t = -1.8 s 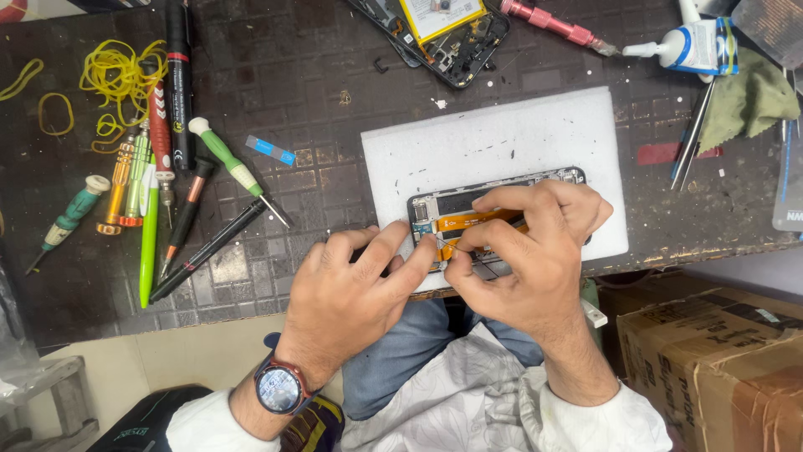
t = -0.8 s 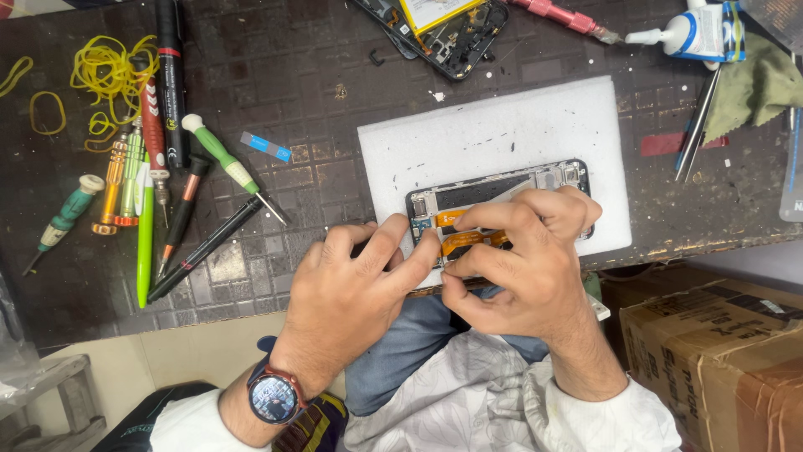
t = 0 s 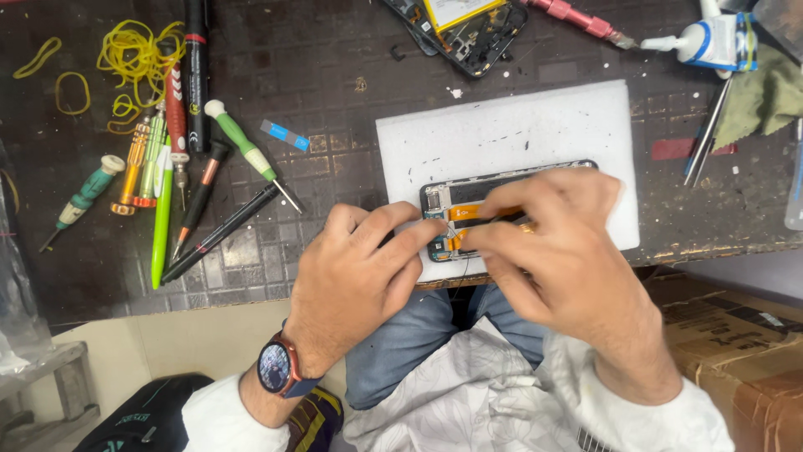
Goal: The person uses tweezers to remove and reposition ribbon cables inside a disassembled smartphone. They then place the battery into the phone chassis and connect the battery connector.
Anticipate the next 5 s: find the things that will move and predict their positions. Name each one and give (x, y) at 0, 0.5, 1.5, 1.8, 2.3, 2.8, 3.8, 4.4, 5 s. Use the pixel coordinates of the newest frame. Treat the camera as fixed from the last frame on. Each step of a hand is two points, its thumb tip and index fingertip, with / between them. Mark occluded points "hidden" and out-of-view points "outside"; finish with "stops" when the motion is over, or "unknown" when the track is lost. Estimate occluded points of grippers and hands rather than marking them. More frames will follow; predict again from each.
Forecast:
short orange ribbon cable: (462, 237) hidden hidden (489, 236) (566, 167) (641, 99) stops
thin black antenna wire: (467, 267) (467, 267) (467, 267) (467, 267) (467, 267) (467, 267) (452, 255) (451, 269) (454, 268)
left hand: (412, 251)/(436, 225) (418, 249)/(425, 220) (429, 253)/(421, 220) (429, 253)/(426, 220) (427, 251)/(427, 221) (426, 252)/(436, 220) (432, 268)/(443, 228) (438, 264)/(446, 231) (450, 271)/(442, 234)
right hand: (491, 256)/(478, 249) (477, 241)/(455, 242) (467, 241)/(450, 236) (512, 253)/(495, 205) (577, 239)/(573, 228) (638, 199)/(664, 183) (452, 268)/(457, 249) (450, 307)/(451, 281) (459, 316)/(459, 291)

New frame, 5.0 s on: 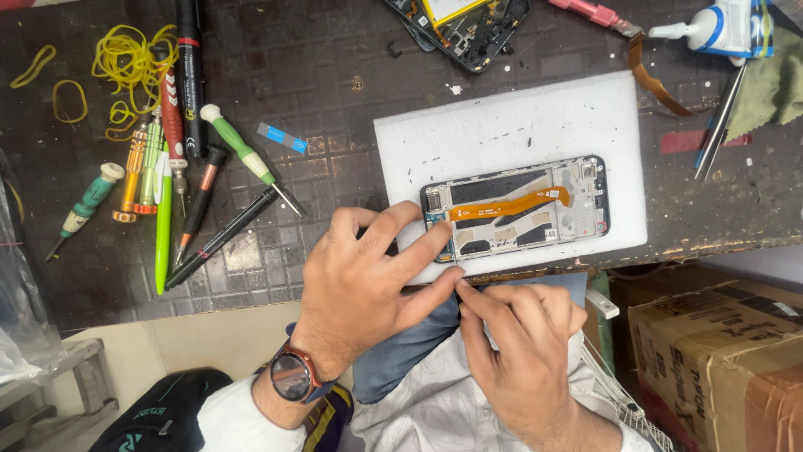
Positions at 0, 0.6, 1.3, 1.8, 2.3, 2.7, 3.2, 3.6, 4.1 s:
metal tweezers: (719, 126) (719, 126) (741, 121) (693, 143) (631, 172) (565, 202) (549, 209) (550, 211) (554, 214)
right hand: (462, 312)/(462, 287) (468, 315)/(470, 288) (734, 174)/(755, 168) (801, 145)/outside unknown

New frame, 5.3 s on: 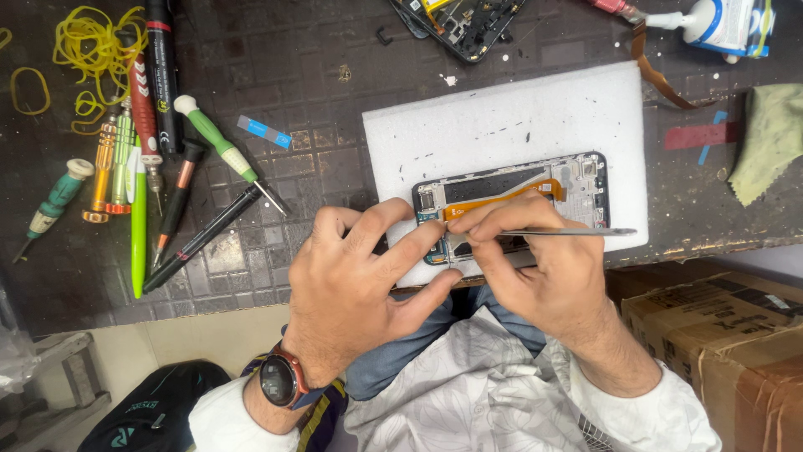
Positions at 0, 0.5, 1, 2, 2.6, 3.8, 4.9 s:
metal tweezers: (550, 232) (548, 240) (541, 222) (489, 219) (524, 204) (537, 218) (547, 239)
right hand: (472, 233)/(483, 230) (471, 236)/(481, 230) (468, 232)/(478, 219) (451, 233)/(456, 220) (461, 232)/(469, 216) (465, 245)/(477, 226) (473, 243)/(480, 232)

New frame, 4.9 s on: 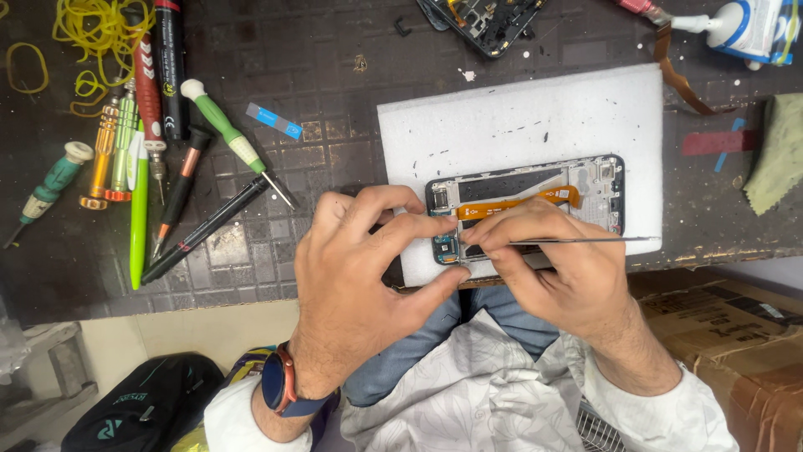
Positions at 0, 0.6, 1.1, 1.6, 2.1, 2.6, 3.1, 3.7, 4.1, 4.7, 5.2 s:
metal tweezers: (565, 241) (470, 298) (563, 212) (564, 214) (546, 231) (549, 227) (545, 232) (552, 242) (557, 254) (502, 322) (497, 308)
thin black antenna wire: (459, 254) (459, 253) (457, 255) (460, 257) (458, 262) (458, 258) (458, 260) (460, 272) (462, 271) hidden hidden
left hand: (459, 275)/(446, 226) (458, 275)/(444, 226) (458, 274)/(443, 225) (460, 277)/(442, 228) (460, 281)/(448, 227) (455, 270)/(444, 226) (455, 275)/(443, 227) (447, 241)/(443, 220) (453, 249)/(448, 218) (457, 252)/(448, 218) (458, 254)/(448, 221)
right hand: (486, 243)/(495, 231) (499, 256)/(475, 240) (496, 235)/(499, 227) (492, 231)/(502, 233) (475, 243)/(485, 227) (480, 248)/(492, 247) (480, 251)/(484, 241) (481, 258)/(486, 249) (482, 265)/(489, 258) (482, 310)/(504, 293) (474, 301)/(491, 293)

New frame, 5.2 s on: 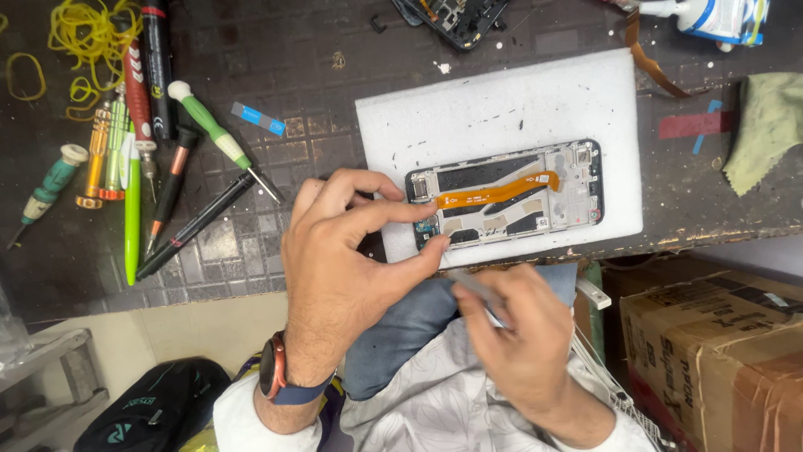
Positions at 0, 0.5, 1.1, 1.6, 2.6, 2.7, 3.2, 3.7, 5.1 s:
metal tweezers: (482, 295) (560, 237) (556, 225) (551, 217) (563, 259) (566, 265) (515, 333) (581, 242) (546, 350)
thin black antenna wire: hidden (488, 244) (492, 244) (491, 242) (492, 255) (491, 258) (457, 267) (500, 251) (457, 267)
right hand: (460, 290)/(475, 280) (531, 242)/(545, 249) (541, 232)/(555, 252) (548, 223)/(564, 242) (550, 263)/(572, 271) (551, 273)/(571, 280) (523, 346)/(540, 331) (569, 258)/(588, 264) (548, 357)/(553, 343)

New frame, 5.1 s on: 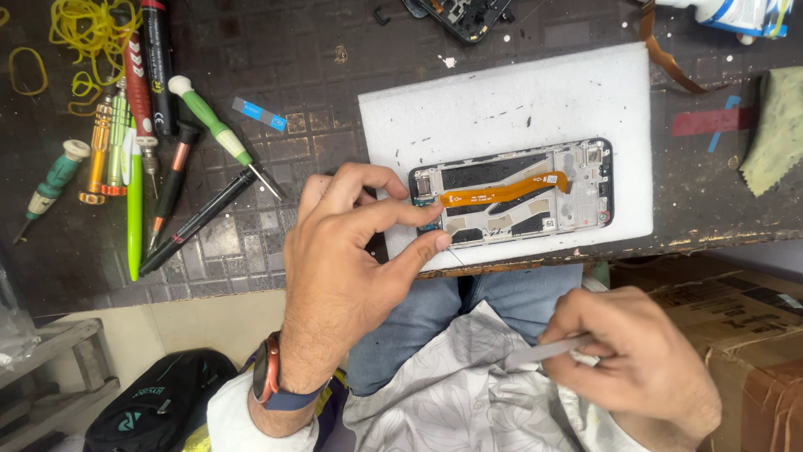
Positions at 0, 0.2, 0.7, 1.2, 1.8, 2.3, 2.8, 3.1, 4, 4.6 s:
metal tweezers: (552, 350) (527, 362) (617, 239) (628, 248) (654, 215) (581, 298) (455, 260) (467, 250) (460, 259) (460, 252)
thin black antenna wire: (462, 264) (460, 267) (513, 251) (515, 247) (513, 253) (475, 257) hidden hidden hidden hidden
right hand: (553, 357)/(559, 343) (540, 367)/(550, 351) (589, 258)/(601, 258) (598, 270)/(599, 260) (615, 244)/(624, 235) (515, 298)/(520, 286) (472, 263)/(472, 242) (482, 255)/(482, 235) stops

